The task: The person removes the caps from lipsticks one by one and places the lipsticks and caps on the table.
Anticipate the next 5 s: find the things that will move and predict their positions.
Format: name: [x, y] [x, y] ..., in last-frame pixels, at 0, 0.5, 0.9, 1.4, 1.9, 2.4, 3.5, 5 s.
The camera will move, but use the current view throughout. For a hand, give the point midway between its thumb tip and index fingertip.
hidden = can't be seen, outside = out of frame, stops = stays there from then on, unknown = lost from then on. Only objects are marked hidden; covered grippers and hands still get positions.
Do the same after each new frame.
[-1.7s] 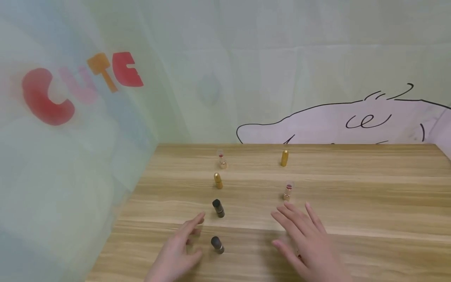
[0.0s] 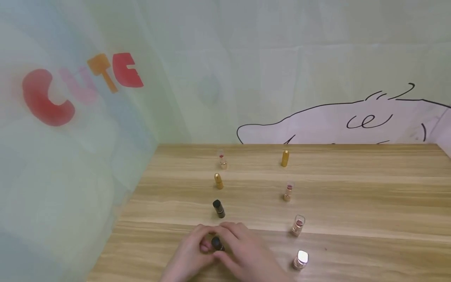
rounded black lipstick cap: [216, 242] [216, 243] [214, 244] [212, 243] [216, 243] [227, 239] [230, 239] [238, 231]
right hand: [204, 239] [199, 239] [200, 241] [202, 242] [203, 241] [212, 237] [216, 238] [224, 229]

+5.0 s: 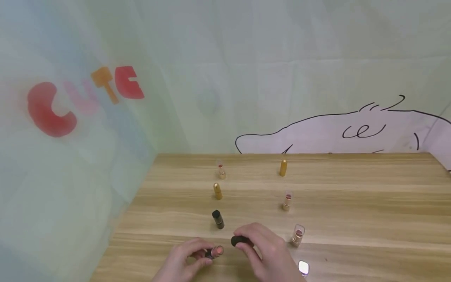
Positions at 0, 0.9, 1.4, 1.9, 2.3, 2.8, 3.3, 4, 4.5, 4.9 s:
rounded black lipstick cap: [239, 240] [241, 245] [238, 255] hidden hidden hidden hidden hidden hidden hidden
left hand: [209, 252] [207, 253] [209, 257] [210, 261] [208, 260] stops
right hand: [225, 238] [228, 243] [227, 251] [230, 257] [229, 259] [227, 261] [222, 267] [219, 269] [221, 269] [224, 264]

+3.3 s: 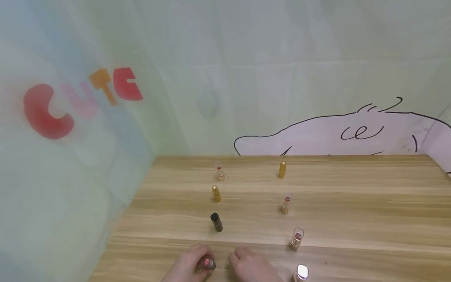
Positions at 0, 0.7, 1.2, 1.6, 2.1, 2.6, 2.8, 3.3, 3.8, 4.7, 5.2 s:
left hand: [206, 264] [205, 266] [205, 264] [204, 263] [206, 264] [209, 260] [211, 255] [209, 248] [204, 240] [199, 231] [200, 225]
right hand: [220, 271] [218, 273] [219, 273] [223, 268] [224, 267] [221, 265] [220, 262] [216, 258] [217, 252] [223, 235] [216, 230]

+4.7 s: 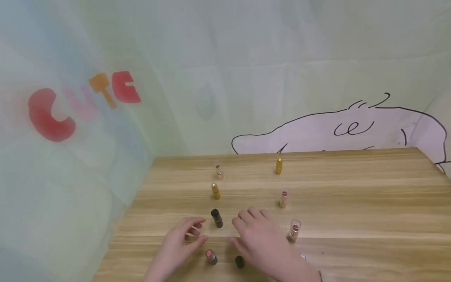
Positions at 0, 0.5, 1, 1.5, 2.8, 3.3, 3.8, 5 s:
black lipstick with gold band: [218, 222] [218, 222] [218, 222] [218, 222] [213, 219] [211, 218] [210, 218] [215, 216]
black lipstick cap: [216, 215] [216, 215] [216, 215] [215, 215] [212, 214] [211, 215] [212, 214] [226, 207]
left hand: [200, 227] [201, 222] [205, 219] [210, 217] [212, 220] [210, 220] [211, 220] [212, 217]
right hand: [224, 230] [217, 224] [210, 214] [205, 209] [204, 214] [204, 214] [206, 214] [214, 209]

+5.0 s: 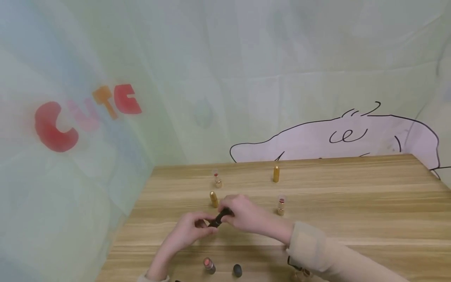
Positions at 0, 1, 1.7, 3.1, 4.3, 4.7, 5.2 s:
black lipstick cap: [224, 214] [222, 213] [223, 215] [228, 211] [229, 218] [230, 221] [230, 223]
right hand: [212, 216] [211, 216] [211, 217] [216, 211] [221, 220] [222, 222] [223, 224]

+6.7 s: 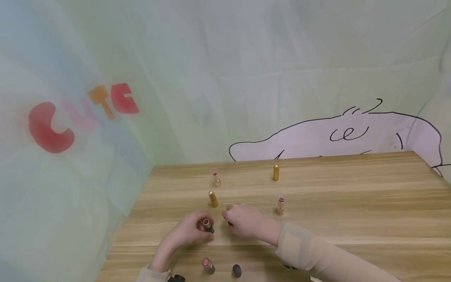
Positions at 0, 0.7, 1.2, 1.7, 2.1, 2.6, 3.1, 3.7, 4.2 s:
left hand: [206, 229] [206, 221] [202, 209] [200, 204] [202, 203] [203, 200] [205, 200] [208, 202] [209, 202]
right hand: [220, 223] [214, 217] [211, 206] [206, 197] [201, 195] [198, 195] [199, 196] [201, 197] [204, 197]

